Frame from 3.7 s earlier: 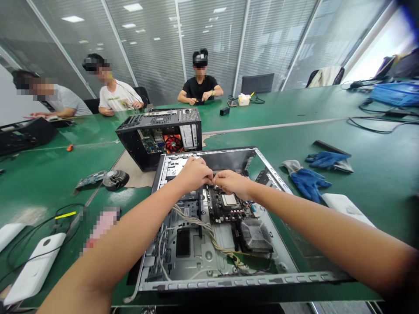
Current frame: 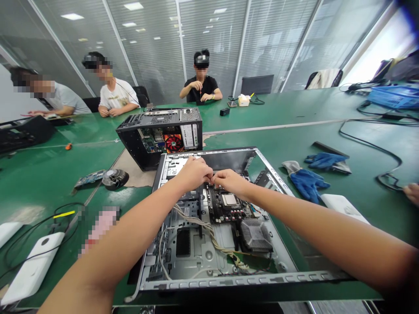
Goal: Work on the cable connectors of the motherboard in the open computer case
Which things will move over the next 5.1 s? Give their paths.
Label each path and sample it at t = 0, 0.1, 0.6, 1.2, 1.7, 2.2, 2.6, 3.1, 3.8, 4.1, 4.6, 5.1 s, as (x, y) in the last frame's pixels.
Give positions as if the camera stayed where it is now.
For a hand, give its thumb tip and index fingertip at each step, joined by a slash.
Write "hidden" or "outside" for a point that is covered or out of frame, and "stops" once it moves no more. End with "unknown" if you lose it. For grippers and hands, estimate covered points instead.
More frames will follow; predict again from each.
thin dark wire with small connector: (212, 180) (212, 180) (212, 176) (211, 176) (212, 175) (212, 174) (212, 174) (212, 174) (212, 172) stops
left hand: (209, 178)/(210, 181) (208, 177)/(209, 181) (209, 178)/(210, 179) (210, 177)/(209, 179) (208, 176)/(209, 178) (208, 175)/(209, 177) (207, 175)/(208, 177) (209, 175)/(210, 175) stops
right hand: (213, 181)/(215, 186) (212, 181)/(214, 186) (213, 180)/(215, 184) (210, 181)/(213, 183) (211, 182)/(213, 182) stops

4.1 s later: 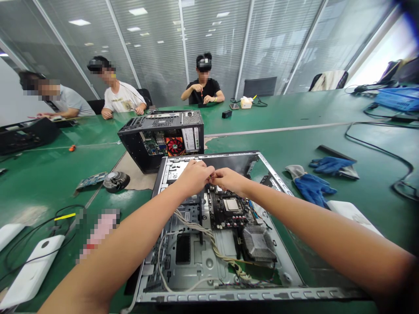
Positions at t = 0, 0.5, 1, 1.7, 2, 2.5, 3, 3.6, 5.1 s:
beige cable bundle with connectors: (209, 235) (209, 235) (209, 235) (209, 235) (209, 235) (209, 235) (209, 235) (209, 235) (217, 205)
left hand: (209, 177)/(211, 177) (209, 178)/(211, 177) (209, 178)/(211, 177) (208, 177)/(210, 177) (207, 178)/(211, 176) (208, 178)/(210, 176) (208, 178)/(208, 179) (209, 173)/(206, 173) (207, 217)/(200, 211)
right hand: (210, 183)/(215, 183) (210, 183)/(213, 186) (212, 186)/(213, 185) (208, 185)/(212, 184) (204, 183)/(212, 187) (209, 184)/(212, 186) (209, 182)/(214, 182) (221, 189)/(223, 190) (288, 243)/(275, 230)

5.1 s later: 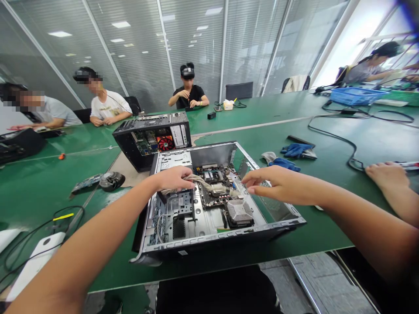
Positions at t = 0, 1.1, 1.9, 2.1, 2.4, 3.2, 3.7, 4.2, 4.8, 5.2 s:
beige cable bundle with connectors: (204, 184) (208, 162) (208, 166) (207, 169) (205, 178) (209, 183) (209, 176) (209, 173) stops
left hand: (194, 187)/(189, 185) (205, 164)/(200, 166) (203, 168)/(203, 166) (204, 172)/(202, 173) (209, 175)/(201, 186) (211, 186)/(202, 190) (211, 179)/(200, 183) (207, 175)/(204, 182) (207, 175)/(206, 180) (207, 174)/(207, 179)
right hand: (247, 189)/(242, 187) (212, 159)/(216, 159) (210, 160)/(215, 168) (209, 165)/(215, 172) (207, 176)/(209, 179) (208, 177)/(215, 189) (208, 171)/(215, 178) (215, 156)/(210, 164) (212, 164)/(212, 169) (212, 161)/(218, 169)

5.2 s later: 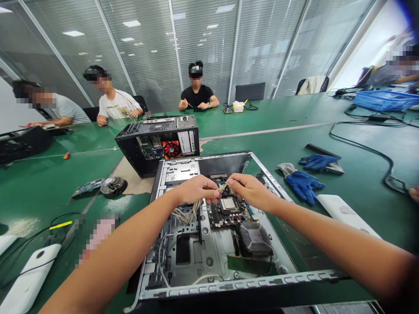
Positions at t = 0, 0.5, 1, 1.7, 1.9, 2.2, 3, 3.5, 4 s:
left hand: (221, 196)/(220, 201) (222, 196)/(221, 207) (224, 195)/(218, 205) (225, 195)/(221, 204) (223, 197)/(218, 204) (222, 196)/(219, 204) (221, 183)/(207, 193) (224, 190)/(208, 199) (224, 188)/(205, 196)
right hand: (227, 181)/(233, 191) (226, 184)/(230, 195) (225, 183)/(231, 197) (223, 186)/(230, 198) (223, 185)/(231, 197) (222, 185)/(230, 194) (224, 189)/(221, 180) (225, 193)/(230, 199) (222, 199)/(220, 193)

